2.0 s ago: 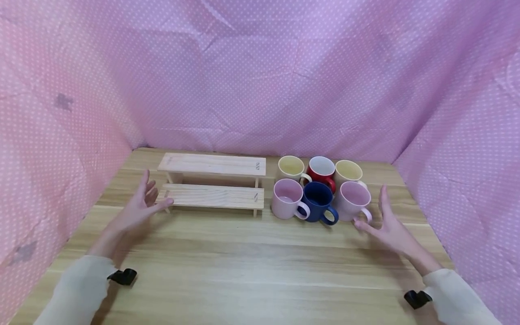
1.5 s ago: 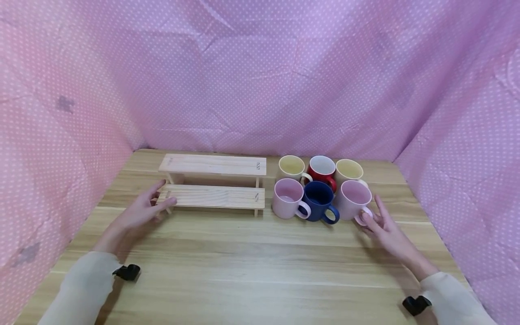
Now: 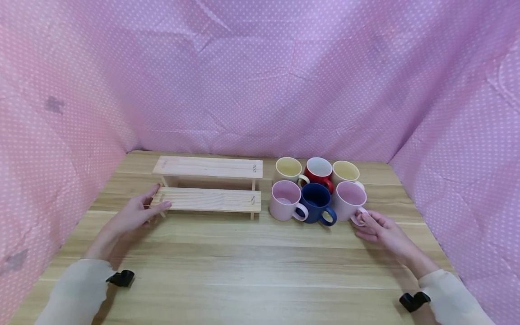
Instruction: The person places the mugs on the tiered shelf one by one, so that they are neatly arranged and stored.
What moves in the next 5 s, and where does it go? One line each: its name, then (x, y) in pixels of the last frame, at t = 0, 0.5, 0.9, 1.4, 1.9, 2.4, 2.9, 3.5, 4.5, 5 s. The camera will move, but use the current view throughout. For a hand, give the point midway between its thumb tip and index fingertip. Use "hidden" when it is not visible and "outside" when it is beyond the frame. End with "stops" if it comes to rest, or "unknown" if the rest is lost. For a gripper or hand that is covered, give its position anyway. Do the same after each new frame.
pink mug: (349, 200) (349, 200) (348, 200) (357, 193) (359, 181) (337, 173) (294, 160) (217, 150) (171, 150) (171, 149)
right hand: (358, 216) (358, 216) (359, 217) (375, 211) (381, 201) (361, 191) (316, 175) (234, 157) (180, 154) (179, 159)

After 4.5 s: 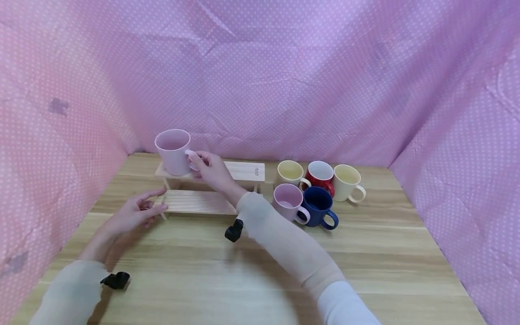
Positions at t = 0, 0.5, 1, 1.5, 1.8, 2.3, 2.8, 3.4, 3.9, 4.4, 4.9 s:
right hand: (183, 156) (182, 161) (184, 161) (186, 160) (185, 160) (194, 161) (231, 166) (329, 187) (337, 209) (333, 218) (332, 218)

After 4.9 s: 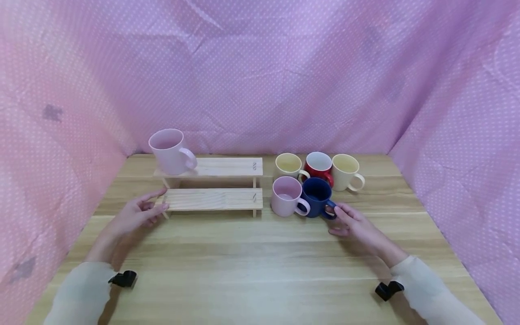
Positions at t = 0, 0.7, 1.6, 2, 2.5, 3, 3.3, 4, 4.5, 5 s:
dark blue mug: (315, 197) (316, 196) (315, 197) (316, 194) (322, 167) (302, 151) (283, 146) (233, 149) (215, 151) (208, 152)
right hand: (332, 210) (329, 212) (328, 212) (331, 209) (341, 186) (317, 169) (299, 163) (246, 161) (226, 161) (220, 161)

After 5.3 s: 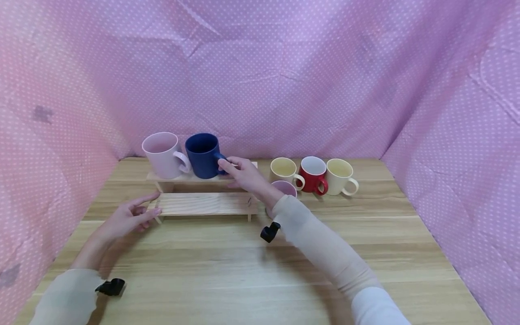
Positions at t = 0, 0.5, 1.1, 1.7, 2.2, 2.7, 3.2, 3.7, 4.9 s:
pink mug: (284, 190) (284, 190) (284, 190) (284, 190) (284, 190) (292, 209) (291, 204) (286, 202) (292, 187)
right hand: (215, 165) (214, 165) (235, 165) (294, 190) (301, 212) (293, 209) (292, 209) (293, 209) (300, 186)

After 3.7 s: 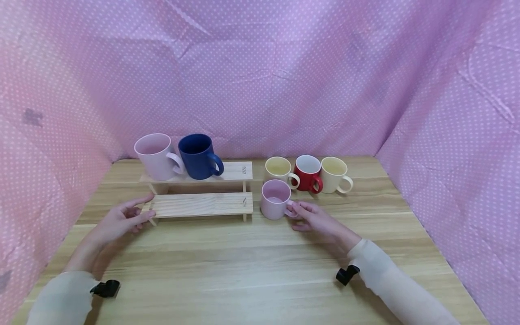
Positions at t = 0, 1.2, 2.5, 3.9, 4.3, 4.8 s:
pink mug: (275, 199) (276, 179) (238, 154) stops
right hand: (289, 208) (294, 185) (256, 158) (249, 163) stops

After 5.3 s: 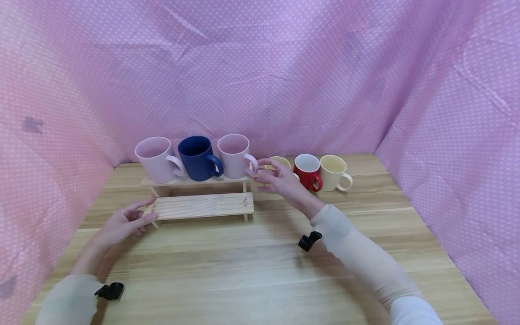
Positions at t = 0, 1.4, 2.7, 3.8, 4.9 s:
pale yellow mug: (332, 172) (332, 172) (332, 173) (333, 175) (302, 190)
right hand: (255, 168) (352, 165) (345, 179) (344, 183) (323, 201)

